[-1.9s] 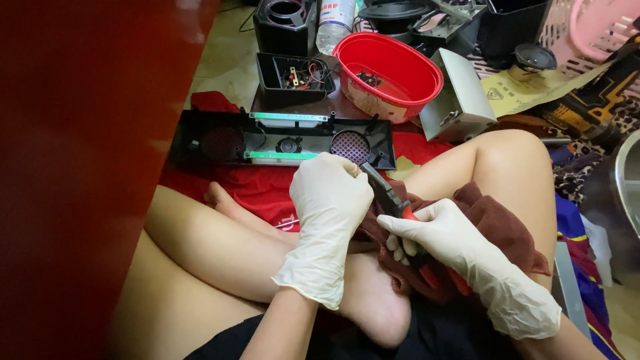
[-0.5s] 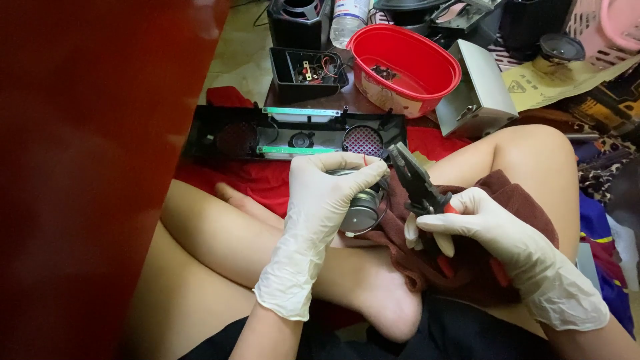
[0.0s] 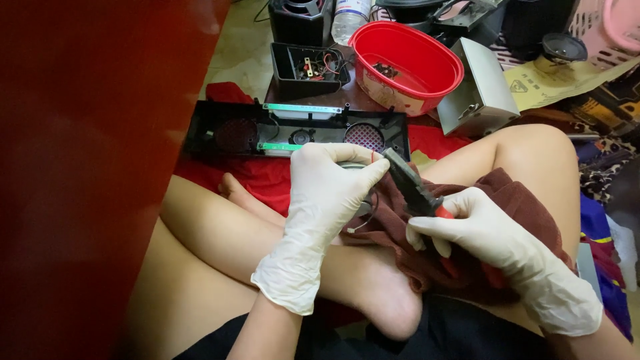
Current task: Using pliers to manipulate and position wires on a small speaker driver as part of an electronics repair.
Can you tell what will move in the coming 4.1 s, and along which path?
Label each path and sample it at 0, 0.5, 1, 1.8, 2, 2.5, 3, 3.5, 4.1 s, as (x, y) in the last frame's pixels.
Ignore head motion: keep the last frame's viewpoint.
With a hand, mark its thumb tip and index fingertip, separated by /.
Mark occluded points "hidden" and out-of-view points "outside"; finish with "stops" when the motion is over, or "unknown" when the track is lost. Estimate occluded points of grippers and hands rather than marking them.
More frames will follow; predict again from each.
red and black handled pliers: (427, 203) (428, 204) (455, 181) (453, 182) (451, 183) (449, 186) (430, 202) (408, 188) (404, 187)
small silver speaker driver with wires: (360, 200) (364, 200) (364, 205) (357, 198) (356, 198) (360, 204) (366, 210) (346, 204) (348, 207)
left hand: (380, 169)/(380, 164) (389, 168)/(385, 162) (387, 173)/(389, 169) (356, 155)/(369, 154) (355, 153)/(367, 152) (373, 169)/(376, 163) (387, 188)/(388, 180) (360, 181)/(358, 178) (363, 191)/(368, 176)
right hand: (419, 226)/(432, 254) (403, 224)/(419, 243) (449, 183)/(471, 208) (450, 189)/(470, 216) (450, 191)/(472, 216) (439, 211)/(444, 223) (424, 225)/(410, 196) (401, 210)/(401, 193) (399, 208)/(404, 192)

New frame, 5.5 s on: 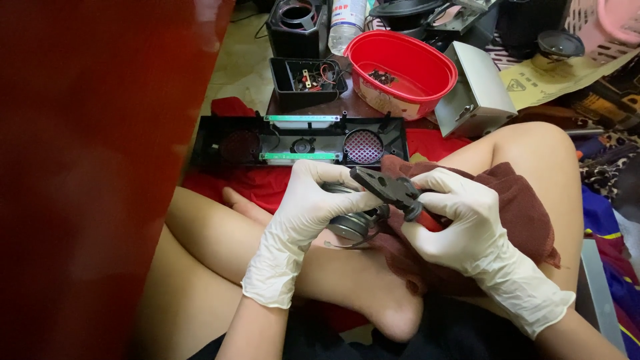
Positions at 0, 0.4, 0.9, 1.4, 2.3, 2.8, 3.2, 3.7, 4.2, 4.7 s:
red and black handled pliers: (410, 202) (407, 203) (456, 149) (412, 204) (411, 207) (448, 185) (426, 203) (422, 208) (416, 206) (436, 173)
small silver speaker driver with wires: (353, 217) (348, 220) (336, 219) (338, 210) (347, 209) (345, 216) (351, 211) (354, 210) (362, 208) (364, 209)
left hand: (382, 204)/(371, 191) (382, 206)/(370, 191) (356, 197)/(357, 189) (351, 179)/(354, 175) (375, 182)/(364, 171) (362, 187)/(362, 182) (369, 184)/(369, 176) (372, 179)/(371, 175) (382, 178)/(378, 174) (389, 202)/(395, 205)
right hand: (410, 215)/(407, 215) (407, 215)/(405, 212) (453, 176)/(432, 184) (424, 235)/(412, 240) (409, 238)/(424, 244) (435, 202)/(441, 217) (415, 224)/(422, 234) (402, 226)/(421, 234) (398, 220)/(418, 239) (412, 173)/(431, 203)

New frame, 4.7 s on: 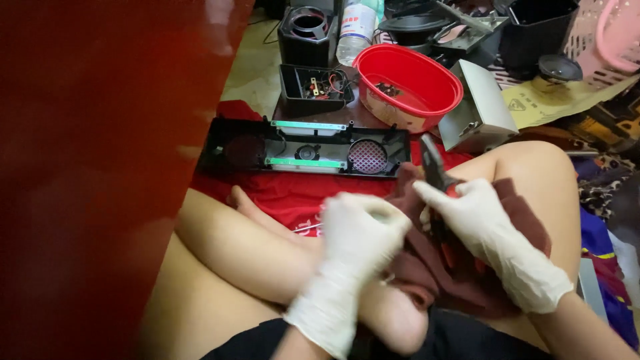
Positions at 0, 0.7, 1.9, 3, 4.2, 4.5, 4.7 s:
red and black handled pliers: (441, 186) (438, 217) (459, 213) (492, 191) (425, 194) (422, 210) (412, 212)
small silver speaker driver with wires: (372, 220) (375, 222) (353, 218) (334, 199) (364, 238) stops
left hand: (397, 214)/(402, 218) (392, 191)/(392, 183) (367, 186)/(365, 180) (316, 164)/(321, 156) (382, 215)/(382, 206) stops
right hand: (418, 185)/(435, 216) (425, 242)/(424, 251) (452, 229)/(421, 219) (496, 185)/(496, 202) (430, 219)/(437, 237) (427, 243)/(428, 232) (417, 238)/(432, 237)

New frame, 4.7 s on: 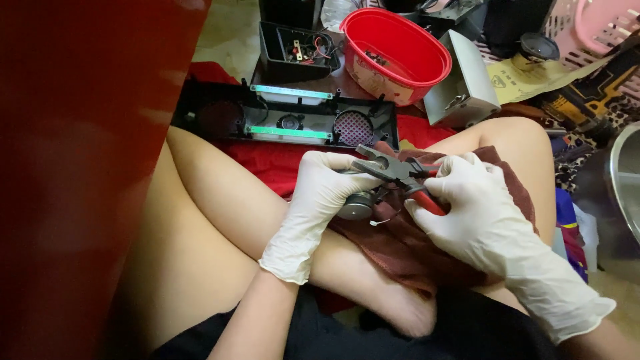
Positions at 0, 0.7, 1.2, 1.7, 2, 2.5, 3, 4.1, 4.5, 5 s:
red and black handled pliers: (410, 180) (407, 187) (412, 192) (412, 191) (412, 193) (413, 194) (414, 194) (416, 197) (459, 155) (413, 183)
left hand: (379, 178)/(382, 170) (384, 185)/(385, 169) (384, 187)/(389, 173) (390, 195)/(385, 178) (393, 194)/(389, 177) (393, 193)/(387, 177) (395, 192)/(388, 177) (397, 195)/(392, 179) (380, 180)/(377, 175) (377, 179)/(380, 176)
right hand: (414, 207)/(429, 206) (411, 206)/(425, 212) (418, 207)/(417, 201) (413, 201)/(434, 220) (415, 205)/(434, 222) (416, 205)/(435, 224) (415, 207)/(437, 223) (414, 213)/(433, 227) (459, 181)/(457, 180) (423, 213)/(425, 211)

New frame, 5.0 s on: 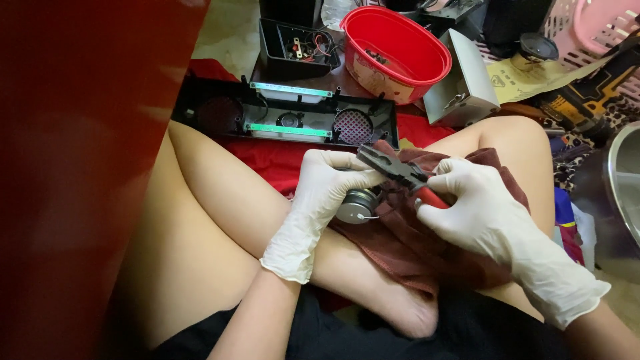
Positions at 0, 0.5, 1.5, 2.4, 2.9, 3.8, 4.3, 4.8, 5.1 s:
red and black handled pliers: (415, 181) (418, 186) (442, 190) (431, 187) (428, 189) (430, 189) (429, 190) (431, 189) (547, 115)
small silver speaker driver with wires: (358, 203) (360, 206) (360, 214) (357, 203) (356, 205) (355, 205) (357, 205) (359, 202) (362, 225)
brown cloth: (435, 222) (435, 222) (435, 222) (435, 222) (435, 222) (435, 222) (435, 222) (435, 222) (452, 205)
left hand: (380, 177)/(382, 174) (384, 184)/(388, 171) (387, 192)/(386, 187) (374, 174)/(375, 170) (374, 176)/(376, 174) (375, 178)/(375, 176) (377, 175)/(378, 174) (380, 173)/(378, 171) (389, 204)/(388, 196)
right hand: (425, 211)/(426, 209) (416, 204)/(415, 189) (438, 208)/(430, 202) (445, 216)/(447, 219) (443, 218)/(442, 220) (446, 219)/(447, 223) (444, 217)/(444, 222) (442, 216)/(445, 223) (538, 127)/(532, 132)

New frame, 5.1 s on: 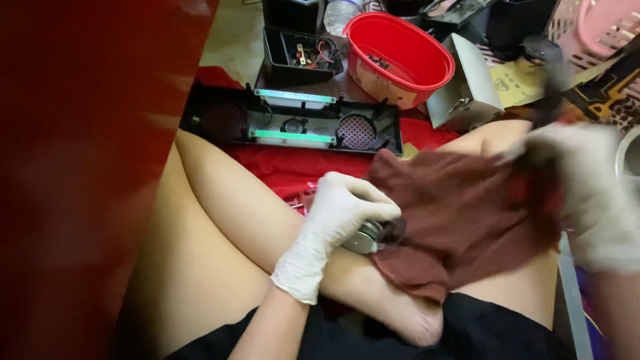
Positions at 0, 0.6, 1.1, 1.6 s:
red and black handled pliers: (545, 125) (458, 204) (441, 213) (441, 210)
small silver speaker driver with wires: (366, 235) (361, 221) (362, 222) (366, 219)
left hand: (392, 214)/(391, 206) (380, 195)/(380, 191) (382, 198)/(381, 193) (388, 195)/(386, 192)
right hand: (537, 137)/(531, 141) (466, 232)/(487, 243) (455, 240)/(467, 250) (450, 237)/(458, 249)

